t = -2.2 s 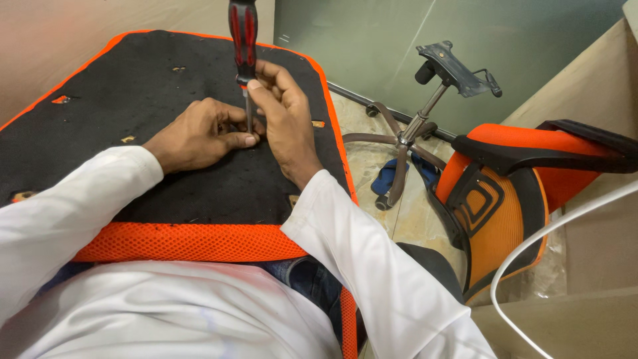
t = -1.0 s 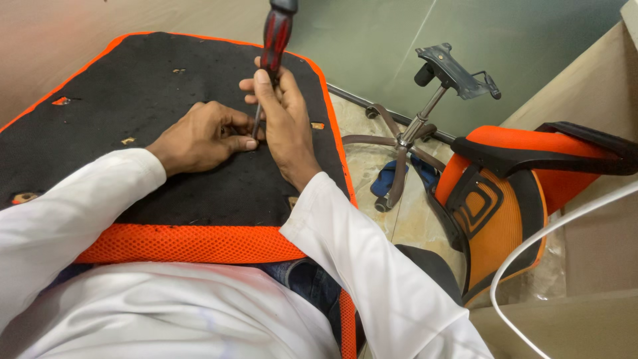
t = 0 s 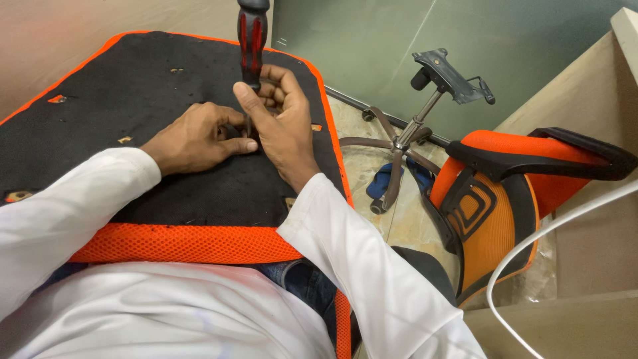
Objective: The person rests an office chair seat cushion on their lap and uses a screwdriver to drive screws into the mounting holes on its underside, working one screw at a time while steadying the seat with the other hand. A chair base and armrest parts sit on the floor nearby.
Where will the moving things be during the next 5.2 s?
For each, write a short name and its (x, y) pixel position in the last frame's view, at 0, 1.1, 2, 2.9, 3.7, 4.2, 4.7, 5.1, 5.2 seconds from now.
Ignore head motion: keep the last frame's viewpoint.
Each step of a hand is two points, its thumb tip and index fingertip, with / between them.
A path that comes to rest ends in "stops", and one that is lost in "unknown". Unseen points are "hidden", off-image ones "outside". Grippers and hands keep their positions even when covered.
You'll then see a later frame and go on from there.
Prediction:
right hand: (239, 88)/(253, 71) (255, 81)/(247, 63) (247, 86)/(249, 71) (238, 89)/(253, 70) (247, 86)/(254, 66) (256, 83)/(247, 69) (235, 95)/(255, 75) (264, 83)/(252, 60) (264, 83)/(252, 60)

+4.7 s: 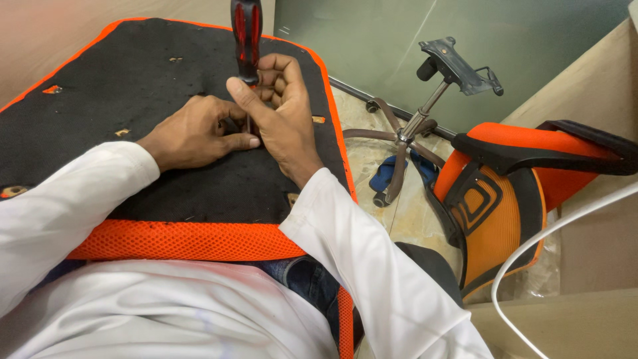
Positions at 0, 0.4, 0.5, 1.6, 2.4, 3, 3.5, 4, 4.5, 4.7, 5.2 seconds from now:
red and black screwdriver: (247, 54) (263, 50) (261, 50) (256, 49) (240, 51) (262, 55) (259, 47) (250, 48) (260, 53) (269, 56) (305, 74)
black and orange seat cushion: (167, 138) (163, 138) (164, 138) (166, 138) (169, 136) (170, 129) (167, 125) (171, 122) (175, 128) (171, 121) (165, 111)
right hand: (234, 84)/(255, 64) (264, 72)/(251, 48) (264, 72)/(251, 47) (246, 75)/(253, 56) (239, 80)/(246, 56) (246, 77)/(243, 60) (257, 69)/(248, 44) (243, 74)/(246, 44) (251, 69)/(249, 51) (256, 76)/(254, 61) (286, 88)/(279, 82)

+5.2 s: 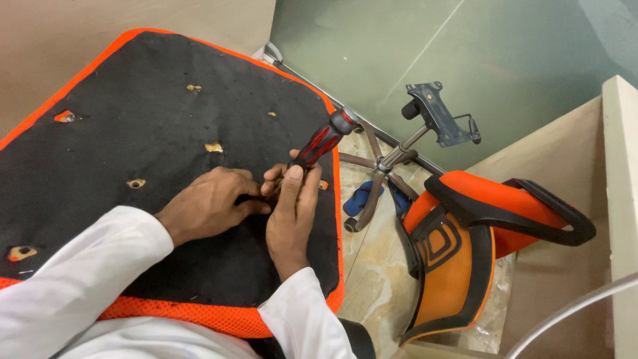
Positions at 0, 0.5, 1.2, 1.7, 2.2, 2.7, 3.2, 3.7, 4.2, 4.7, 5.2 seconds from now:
red and black screwdriver: (314, 152) (312, 144) (291, 138) (302, 149) (300, 153) (273, 152) (288, 147) (292, 145) (286, 153) (262, 158) (275, 152)
black and orange seat cushion: (177, 177) (181, 182) (183, 180) (189, 184) (194, 186) (195, 191) (188, 197) (190, 196) (185, 200) (191, 199) (193, 196)
left hand: (264, 208)/(261, 202) (264, 205)/(262, 205) (264, 211)/(265, 202) (267, 214)/(265, 204) (266, 216)/(265, 208) (270, 213)/(264, 205) (265, 214)/(256, 214) (260, 213)/(253, 213) (260, 216)/(262, 207) (263, 213)/(265, 199) (263, 212)/(260, 202)
right hand: (297, 167)/(288, 153) (297, 159)/(292, 147) (276, 160)/(274, 149) (283, 173)/(285, 157) (293, 176)/(288, 158) (263, 182)/(279, 162) (271, 173)/(272, 162) (272, 170)/(272, 158) (281, 176)/(277, 154) (245, 187)/(268, 159) (276, 175)/(280, 144)

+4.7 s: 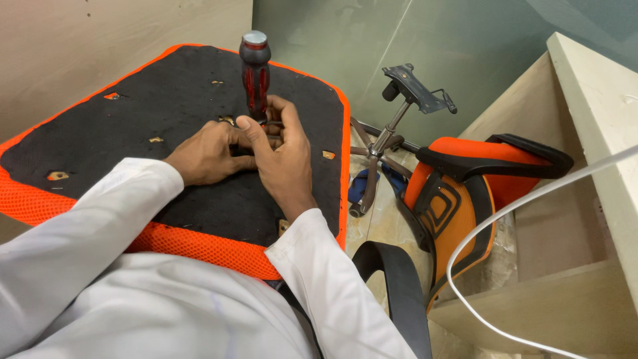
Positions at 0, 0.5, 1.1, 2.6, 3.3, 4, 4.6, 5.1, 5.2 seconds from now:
red and black screwdriver: (256, 95) (268, 87) (253, 83) (239, 82) (280, 88) (285, 86) (275, 88) (289, 91) (285, 84)
left hand: (262, 164)/(263, 154) (262, 165)/(259, 159) (258, 161)/(259, 150) (256, 157)/(260, 136) (266, 165)/(260, 158) (265, 163)/(265, 157) (265, 165)/(253, 164) (265, 161)/(263, 158) (261, 164)/(257, 162)
right hand: (241, 120)/(262, 101) (271, 109)/(273, 82) (255, 113)/(260, 90) (244, 115)/(260, 92) (279, 106)/(273, 85) (277, 113)/(276, 91) (260, 123)/(273, 103) (265, 118)/(275, 91) (267, 121)/(277, 93)

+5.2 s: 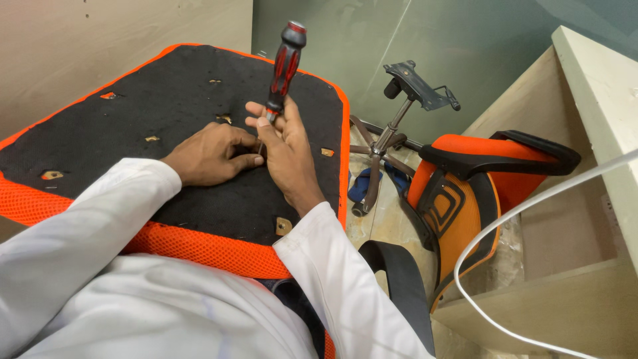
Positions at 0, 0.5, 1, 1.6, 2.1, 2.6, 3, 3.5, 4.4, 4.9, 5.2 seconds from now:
red and black screwdriver: (281, 82) (273, 84) (279, 83) (275, 84) (295, 100) (282, 87) (249, 89) (290, 93) (282, 103) (290, 96) (275, 87)
right hand: (263, 120)/(273, 91) (253, 123)/(268, 106) (260, 116)/(272, 102) (261, 116)/(268, 97) (256, 120)/(272, 98) (268, 126)/(278, 95) (249, 134)/(270, 116) (269, 125)/(277, 98) (239, 128)/(260, 118) (277, 121)/(281, 93) (266, 121)/(275, 95)

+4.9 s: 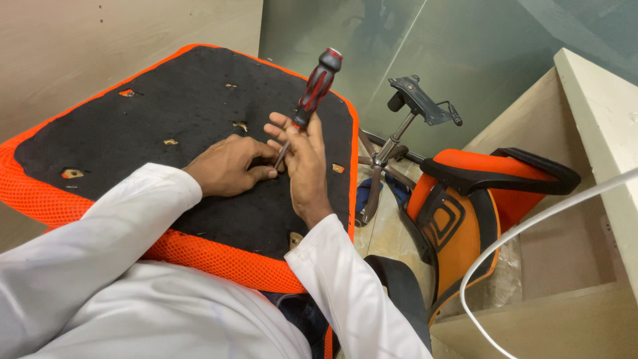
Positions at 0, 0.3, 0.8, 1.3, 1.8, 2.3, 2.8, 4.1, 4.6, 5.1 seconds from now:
red and black screwdriver: (309, 104) (294, 95) (310, 103) (304, 99) (297, 98) (293, 96) (300, 95) (296, 99) (290, 94) (293, 95)
right hand: (295, 128)/(300, 100) (284, 127)/(294, 102) (280, 133)/(292, 104) (299, 122)/(297, 99) (273, 125)/(294, 113) (277, 125)/(293, 111) (277, 122)/(291, 104) (271, 126)/(291, 112) (284, 125)/(288, 99) (272, 126)/(290, 104)

